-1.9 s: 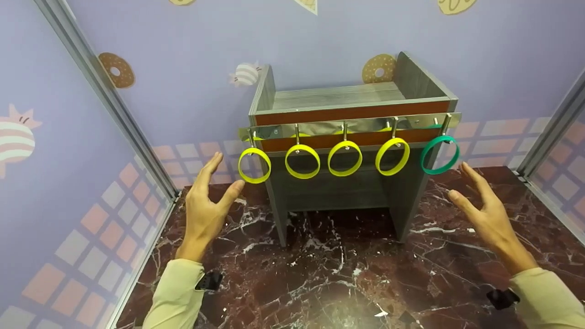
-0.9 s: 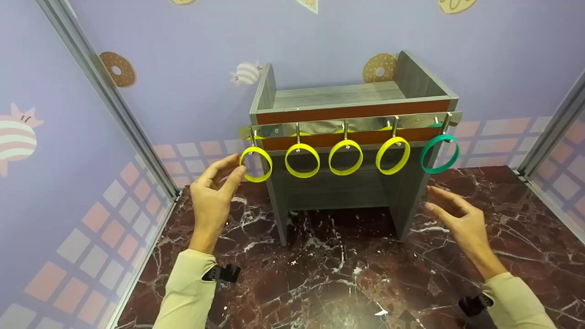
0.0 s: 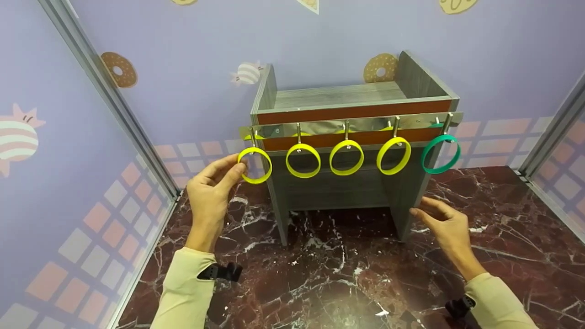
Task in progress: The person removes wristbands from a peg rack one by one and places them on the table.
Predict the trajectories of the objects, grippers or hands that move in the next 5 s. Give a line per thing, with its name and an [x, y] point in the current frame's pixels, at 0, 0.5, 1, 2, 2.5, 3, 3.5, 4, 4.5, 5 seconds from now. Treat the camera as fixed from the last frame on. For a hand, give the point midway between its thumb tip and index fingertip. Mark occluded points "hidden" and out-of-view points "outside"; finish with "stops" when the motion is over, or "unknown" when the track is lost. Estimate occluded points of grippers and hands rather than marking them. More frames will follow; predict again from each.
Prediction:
yellow wristband: [255, 165] [254, 163] [248, 161] [228, 187] [232, 198] [238, 212] [244, 225] [249, 236] [249, 241] [248, 244]
left hand: [239, 158] [237, 152] [230, 152] [211, 178] [216, 189] [223, 203] [230, 214] [235, 223] [237, 231] [235, 235]

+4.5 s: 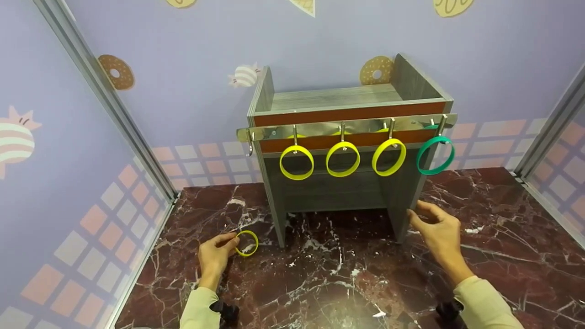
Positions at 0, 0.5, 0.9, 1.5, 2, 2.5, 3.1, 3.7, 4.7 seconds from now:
yellow wristband: [296, 163] [296, 163] [296, 163] [296, 163] [296, 163] [296, 163] [297, 162] [298, 163] [283, 172]
left hand: [234, 232] [233, 237] [231, 230] [241, 199] [251, 182] [270, 169] [283, 166] [281, 163] [266, 174]

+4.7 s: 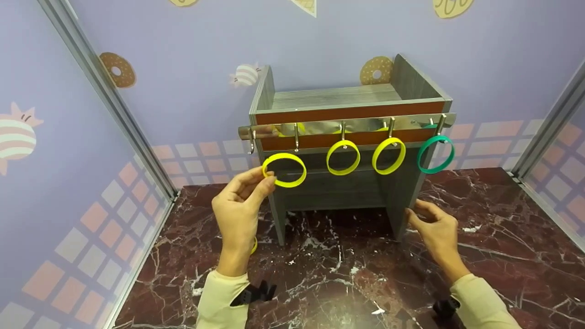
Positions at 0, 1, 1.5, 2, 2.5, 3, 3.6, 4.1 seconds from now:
yellow wristband: [284, 170] [242, 209] [229, 221] [221, 233] [219, 242] [220, 245] stops
left hand: [268, 171] [226, 208] [215, 220] [207, 231] [205, 240] [206, 242] [207, 245] [204, 239]

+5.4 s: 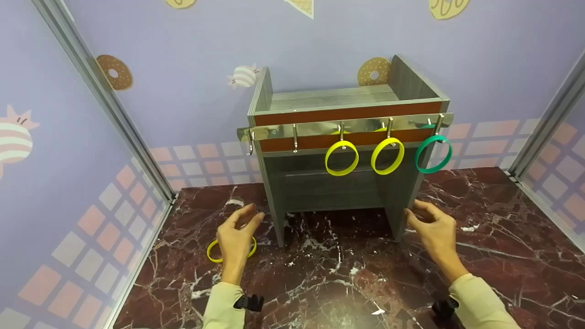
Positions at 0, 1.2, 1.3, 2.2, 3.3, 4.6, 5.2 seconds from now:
green wristband: [433, 154] [433, 154] [433, 154] [434, 154] [438, 153] [462, 166] [441, 191]
left hand: [255, 205] [272, 206] stops
right hand: [403, 203] [403, 203] [403, 203] [435, 167] [453, 149] [477, 165] [453, 188]

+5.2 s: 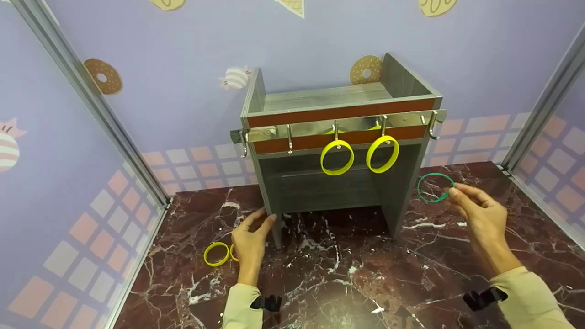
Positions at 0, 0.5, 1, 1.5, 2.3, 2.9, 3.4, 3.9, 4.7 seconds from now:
green wristband: [436, 187] [429, 209] [419, 226] [419, 231] stops
right hand: [448, 184] [438, 204] [428, 218] [426, 225] [430, 212] [421, 194] [413, 182] [399, 170] [387, 158]

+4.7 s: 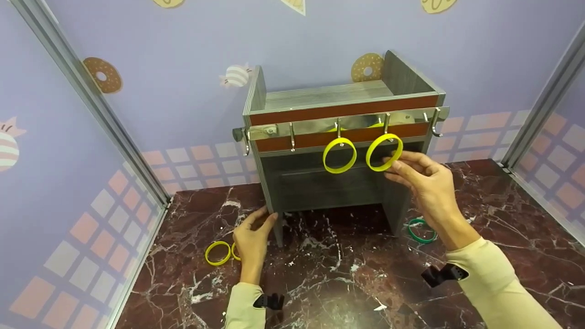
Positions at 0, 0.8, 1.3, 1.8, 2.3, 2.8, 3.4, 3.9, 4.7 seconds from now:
yellow wristband: [384, 153] [388, 150] [397, 149] [406, 158] [416, 167] [423, 174] [433, 184] [436, 189] [443, 203]
right hand: [389, 156] [402, 145] [412, 145] [421, 153] [430, 164] [438, 172] [445, 182] [448, 186] [453, 202]

